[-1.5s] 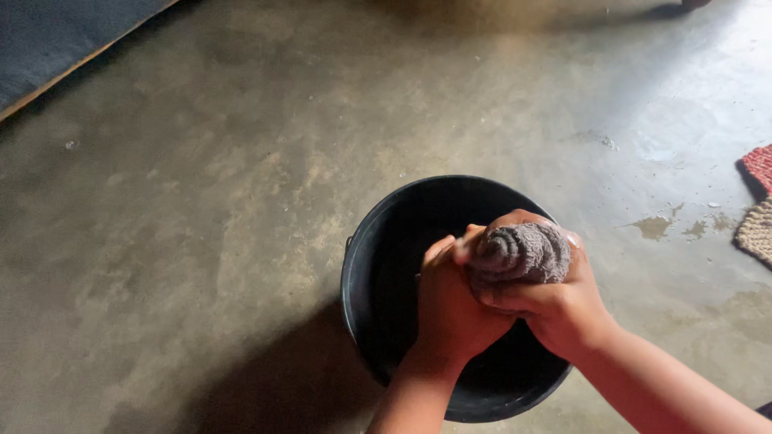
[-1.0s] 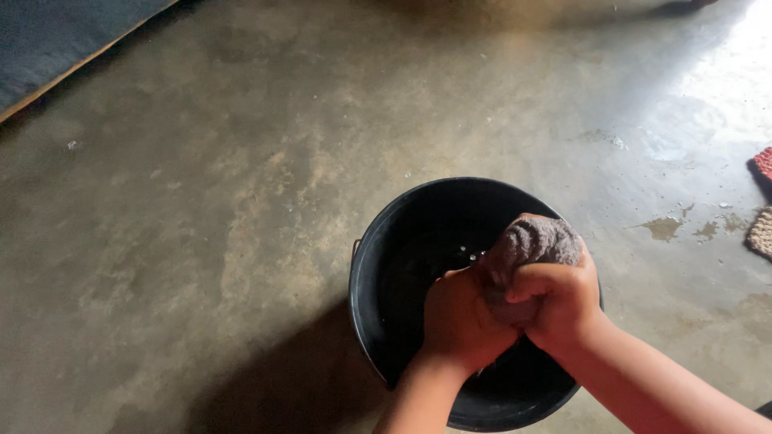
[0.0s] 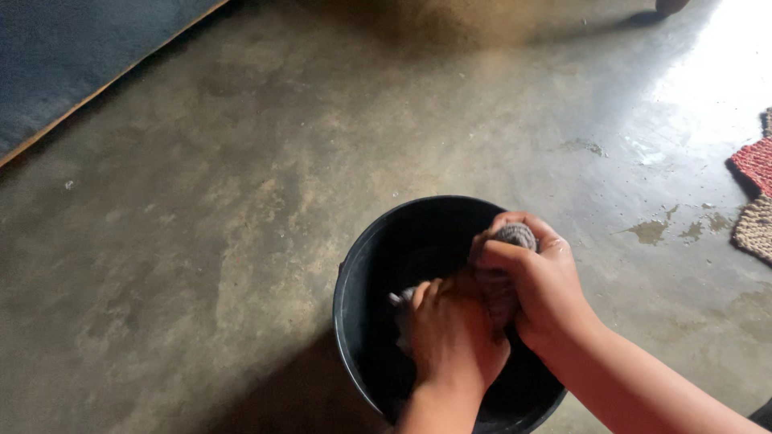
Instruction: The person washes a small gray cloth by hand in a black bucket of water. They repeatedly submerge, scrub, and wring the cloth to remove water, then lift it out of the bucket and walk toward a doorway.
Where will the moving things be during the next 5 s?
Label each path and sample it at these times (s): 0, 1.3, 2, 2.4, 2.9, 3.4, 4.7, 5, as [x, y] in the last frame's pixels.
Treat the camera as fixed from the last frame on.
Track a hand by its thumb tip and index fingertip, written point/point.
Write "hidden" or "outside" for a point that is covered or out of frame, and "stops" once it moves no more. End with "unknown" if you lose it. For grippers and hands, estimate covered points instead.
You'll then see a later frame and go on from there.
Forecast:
small gray cloth: [497, 289] [419, 278] [416, 239] [424, 272] [448, 277] [428, 285] [427, 261] [409, 260]
left hand: [491, 321]/[482, 293] [452, 294]/[442, 269] [464, 265]/[445, 235] [471, 304]/[458, 269] [487, 311]/[476, 275] [418, 248]/[427, 261] [469, 255]/[425, 230] [434, 249]/[422, 246]
right hand: [483, 250]/[495, 230] [459, 313]/[455, 216] [492, 241]/[435, 264] [504, 219]/[465, 267] [481, 254]/[456, 261] [456, 271]/[472, 267] [471, 239]/[438, 253] [475, 271]/[470, 247]

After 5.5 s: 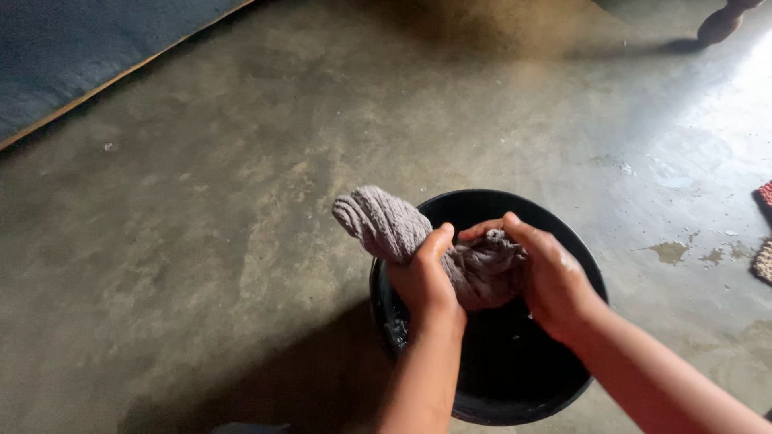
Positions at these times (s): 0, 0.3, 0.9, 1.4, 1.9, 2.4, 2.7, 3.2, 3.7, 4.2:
small gray cloth: [425, 246] [444, 237] [543, 282] [467, 261] [452, 271] [486, 252] [476, 274] [460, 300] [454, 288] [466, 254]
left hand: [445, 225]/[431, 226] [467, 221]/[422, 204] [559, 296]/[515, 272] [513, 258]/[481, 245] [467, 259]/[472, 271] [495, 242]/[475, 214] [379, 209]/[409, 191] [407, 227]/[425, 222] [402, 242]/[411, 256] [485, 211]/[471, 226]
right hand: [509, 222]/[471, 239] [518, 217]/[493, 223] [502, 275]/[474, 280] [522, 252]/[520, 254] [497, 278]/[514, 279] [526, 255]/[514, 270] [503, 270]/[483, 296] [485, 307]/[471, 300] [503, 284]/[535, 296] [483, 352]/[487, 327]

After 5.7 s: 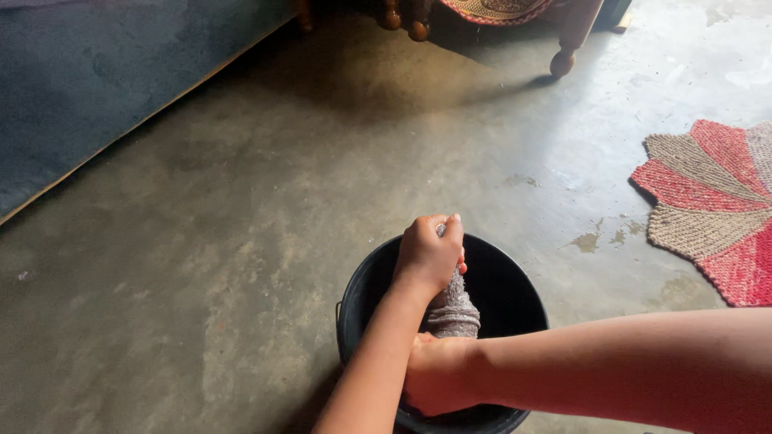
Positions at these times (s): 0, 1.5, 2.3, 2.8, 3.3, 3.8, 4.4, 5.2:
small gray cloth: [452, 307] [501, 255] [523, 306] [488, 274] [486, 247] [466, 251] [457, 242] [442, 280]
left hand: [457, 215]/[459, 246] [397, 206]/[424, 189] [535, 307]/[564, 291] [438, 288]/[432, 232] [499, 262]/[451, 212] [453, 262]/[420, 227] [430, 241]/[412, 227] [406, 258]/[421, 264]
right hand: [441, 380]/[441, 371] [539, 244]/[518, 253] [502, 262]/[486, 278] [517, 244]/[505, 252] [530, 224]/[511, 225] [521, 188]/[503, 211] [504, 208]/[496, 213] [467, 268]/[485, 265]

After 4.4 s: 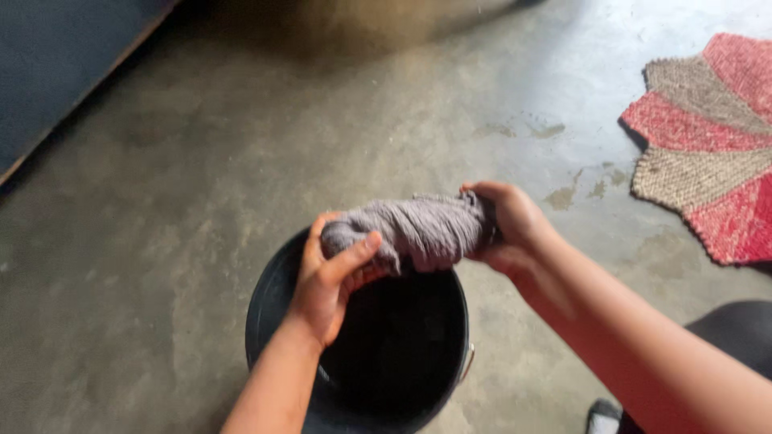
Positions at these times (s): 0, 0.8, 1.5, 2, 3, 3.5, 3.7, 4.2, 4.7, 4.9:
small gray cloth: [410, 233] [384, 286] [404, 319] [427, 318] [385, 307] [392, 280] [373, 269] [380, 265] [419, 286] [425, 297]
left hand: [368, 242]/[356, 221] [359, 251]/[376, 256] [419, 250]/[404, 252] [433, 237]/[418, 227] [344, 281]/[375, 231] [343, 275]/[373, 235] [338, 267]/[354, 239] [349, 281]/[348, 266] [427, 342]/[422, 343] [439, 364]/[433, 354]
right hand: [468, 187]/[459, 193] [389, 290]/[408, 289] [390, 347]/[389, 354] [396, 377]/[391, 367] [451, 347]/[445, 349] [457, 319]/[449, 312] [428, 283]/[411, 276] [419, 283]/[410, 204] [450, 211]/[442, 249] [428, 237]/[429, 254]

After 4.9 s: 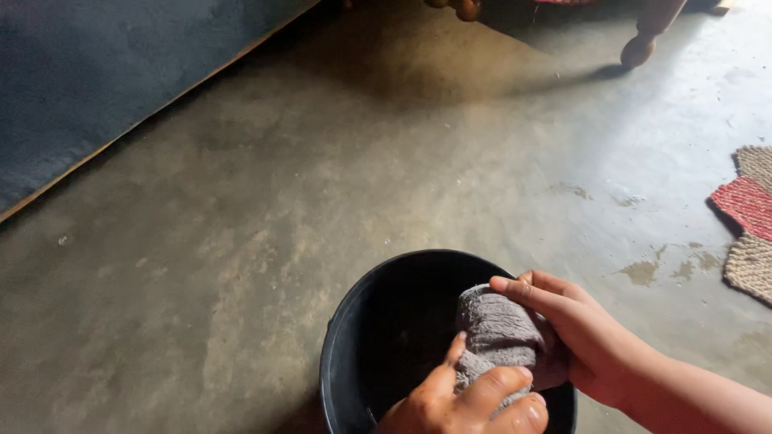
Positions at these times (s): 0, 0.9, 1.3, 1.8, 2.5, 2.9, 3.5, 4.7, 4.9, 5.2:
small gray cloth: [504, 340] [458, 310] [446, 337] [444, 366] [459, 382] [469, 381] [469, 322] [474, 257] [473, 259] [470, 261]
left hand: [532, 421]/[524, 408] [424, 301]/[419, 295] [418, 293]/[430, 301] [463, 285]/[450, 305] [472, 283]/[457, 310] [474, 286]/[464, 309] [426, 273]/[434, 290] [465, 259]/[418, 231] [462, 249]/[417, 224] [464, 246]/[421, 228]
right hand: [506, 275]/[500, 293] [473, 266]/[481, 279] [442, 353]/[476, 349] [431, 427]/outside outside/[406, 425] outside [496, 300]/[529, 294] [480, 274]/[507, 249] [472, 270]/[503, 246] [467, 279]/[500, 258]

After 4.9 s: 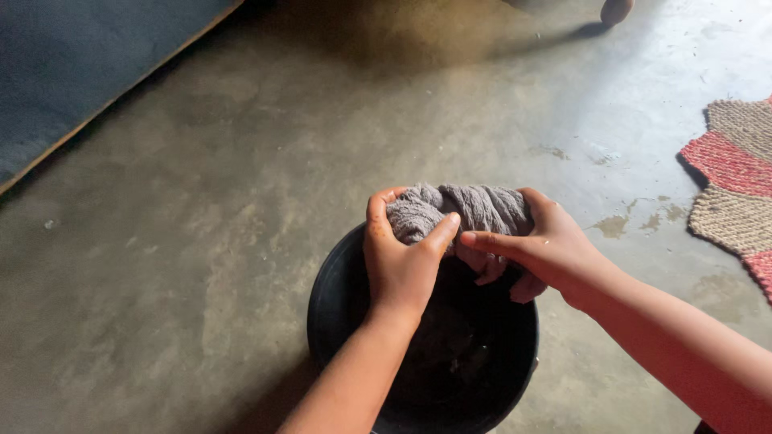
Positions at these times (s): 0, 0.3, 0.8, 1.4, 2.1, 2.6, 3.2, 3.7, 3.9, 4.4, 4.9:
small gray cloth: [464, 221] [461, 223] [446, 240] [512, 193] [568, 181] [600, 209] [706, 208] [719, 158] [728, 106] [723, 70] [755, 72]
left hand: [453, 211]/[409, 188] [455, 207]/[412, 192] [405, 196]/[382, 165] [404, 202]/[404, 190] [494, 220]/[498, 214] [582, 268]/[539, 218] [569, 240]/[565, 208] [615, 185]/[602, 167] [694, 123]/[675, 110] outside/[758, 19] outside/[750, 17]
right hand: [464, 231]/[494, 208] [459, 240]/[491, 219] [489, 231]/[471, 229] [641, 164]/[587, 173] [608, 160]/[580, 171] [627, 211]/[623, 207] outside outside outside/[756, 95] [760, 110]/[732, 118] outside

